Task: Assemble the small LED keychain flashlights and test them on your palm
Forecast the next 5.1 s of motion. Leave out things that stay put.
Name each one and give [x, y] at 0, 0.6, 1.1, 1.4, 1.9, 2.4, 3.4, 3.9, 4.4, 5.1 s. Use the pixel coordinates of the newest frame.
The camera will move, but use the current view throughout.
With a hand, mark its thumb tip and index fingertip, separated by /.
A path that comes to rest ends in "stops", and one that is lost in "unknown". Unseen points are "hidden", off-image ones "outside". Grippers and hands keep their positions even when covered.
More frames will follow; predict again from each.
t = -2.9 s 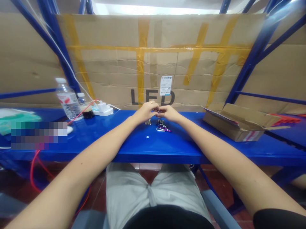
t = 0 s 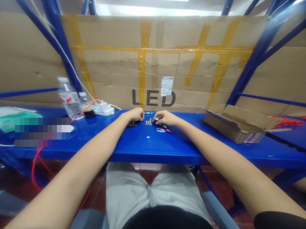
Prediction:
purple mini LED flashlight: [155, 120] [155, 120] [155, 119] [155, 117] [152, 109] [151, 108] [157, 109] [157, 110] [158, 112] [159, 112]
small flashlight end cap: hidden hidden hidden hidden [160, 122] [159, 120] [159, 108] [160, 111] [160, 113] [162, 113]
left hand: [140, 121]/[142, 120] [145, 117]/[146, 117] [154, 116]/[157, 116] [155, 118]/[157, 117] [151, 104]/[151, 103] [152, 107]/[155, 106] [157, 110]/[158, 109] [156, 109]/[156, 112] [158, 112]/[159, 112] [160, 113]/[159, 114]
right hand: [156, 124]/[154, 120] [155, 123]/[155, 120] [155, 123]/[153, 120] [154, 123]/[153, 121] [166, 117]/[163, 117] [160, 122]/[158, 124] [159, 110]/[159, 108] [161, 112]/[161, 117] [157, 114]/[162, 116] [161, 115]/[164, 117]

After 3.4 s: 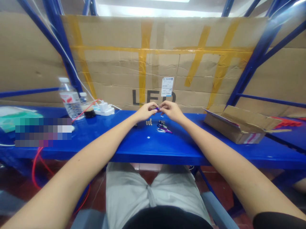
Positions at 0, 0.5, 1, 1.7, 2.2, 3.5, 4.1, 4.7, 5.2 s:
right hand: [159, 110]/[160, 109] [162, 113]/[162, 117] [158, 114]/[163, 116] [161, 115]/[164, 117] [161, 116]/[165, 119] [163, 115]/[165, 117] [163, 114]/[166, 117] stops

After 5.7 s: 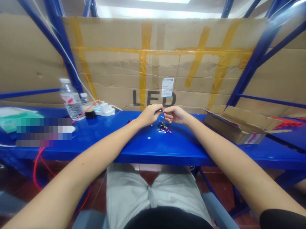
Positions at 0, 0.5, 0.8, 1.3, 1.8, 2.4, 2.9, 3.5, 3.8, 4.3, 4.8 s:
small metallic carabiner clip: [162, 129] [163, 127] [161, 117] [162, 113] [162, 111] [162, 112] [162, 110] [162, 110] [164, 110] hidden hidden
left hand: [161, 112]/[163, 113] [156, 112]/[156, 113] [158, 112]/[157, 113] [160, 112]/[160, 111] [159, 111]/[160, 112] [159, 110]/[158, 112] [156, 108]/[158, 108] [155, 110]/[158, 110] [156, 108]/[157, 106] [158, 112]/[160, 110] [157, 109]/[160, 105]
right hand: [163, 111]/[166, 113] [166, 129]/[166, 128] [162, 122]/[164, 123] [161, 114]/[162, 116] [162, 112]/[166, 110] [160, 113]/[167, 110] [161, 113]/[164, 113] [163, 111]/[165, 111] [162, 108]/[163, 109] [159, 112]/[158, 115] [158, 113]/[158, 114]

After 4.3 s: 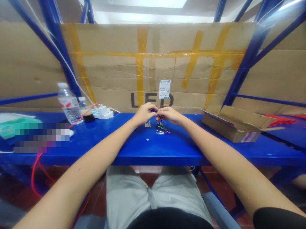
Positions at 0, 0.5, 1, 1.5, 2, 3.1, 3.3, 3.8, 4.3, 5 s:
purple mini LED flashlight: [155, 111] [155, 111] [152, 116] [151, 117] [152, 117] stops
left hand: [156, 114]/[158, 112] [155, 110]/[158, 107] [142, 91]/[157, 102] [141, 93]/[156, 103] [142, 93]/[157, 102] [141, 92]/[155, 98] [140, 92]/[155, 98] [139, 92]/[155, 99] [140, 93]/[155, 99] [142, 93]/[156, 100]
right hand: [157, 114]/[156, 116] [156, 115]/[156, 116] [152, 119]/[150, 120] [152, 121]/[150, 122] [153, 122]/[150, 124] [153, 121]/[150, 122] [153, 121]/[150, 122] [153, 119]/[151, 121] stops

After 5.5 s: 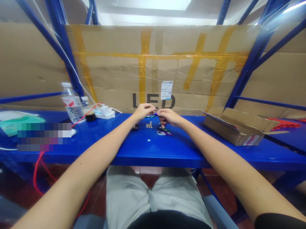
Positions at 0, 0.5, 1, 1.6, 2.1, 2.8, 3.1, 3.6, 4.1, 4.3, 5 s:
purple mini LED flashlight: [155, 113] [156, 115] [149, 117] [147, 116] [149, 116] stops
black mini LED flashlight: hidden hidden hidden hidden hidden [145, 114] [157, 111] [163, 110] [162, 111] stops
left hand: [157, 109]/[156, 110] [154, 114]/[153, 113] [146, 118]/[146, 116] [142, 119]/[143, 118] [141, 116]/[141, 116] [148, 120]/[149, 111] [156, 114]/[159, 105] [144, 121]/[152, 124] [142, 122]/[152, 120] [141, 122]/[150, 121] [142, 123]/[143, 124]
right hand: [155, 115]/[159, 115] [160, 117]/[160, 113] [157, 120]/[156, 118] [154, 118]/[152, 117] [156, 118]/[155, 117] [157, 112]/[158, 115] [154, 115]/[158, 116] [162, 115]/[162, 115] [161, 116]/[161, 116] [162, 116]/[161, 117] [160, 117]/[158, 118]

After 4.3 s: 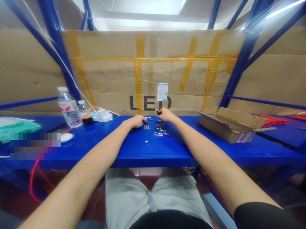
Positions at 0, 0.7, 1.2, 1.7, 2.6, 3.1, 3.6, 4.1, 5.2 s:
black mini LED flashlight: [159, 113] [156, 113] [156, 113] [155, 114] [154, 113] [154, 113] [154, 113] [155, 113] [153, 120]
left hand: [139, 124]/[148, 123] [139, 125]/[140, 126] [139, 126]/[140, 126] [139, 125]/[140, 125] [151, 114]/[154, 114] [151, 114]/[154, 114] [151, 114]/[153, 114] [145, 112]/[149, 112] [139, 125]/[141, 126]
right hand: [159, 117]/[158, 118] [157, 118]/[155, 119] [157, 118]/[154, 119] [156, 118]/[151, 117] [155, 118]/[150, 117] [155, 117]/[150, 117] [154, 117]/[150, 117] [154, 117]/[150, 116] [152, 124]/[151, 123]

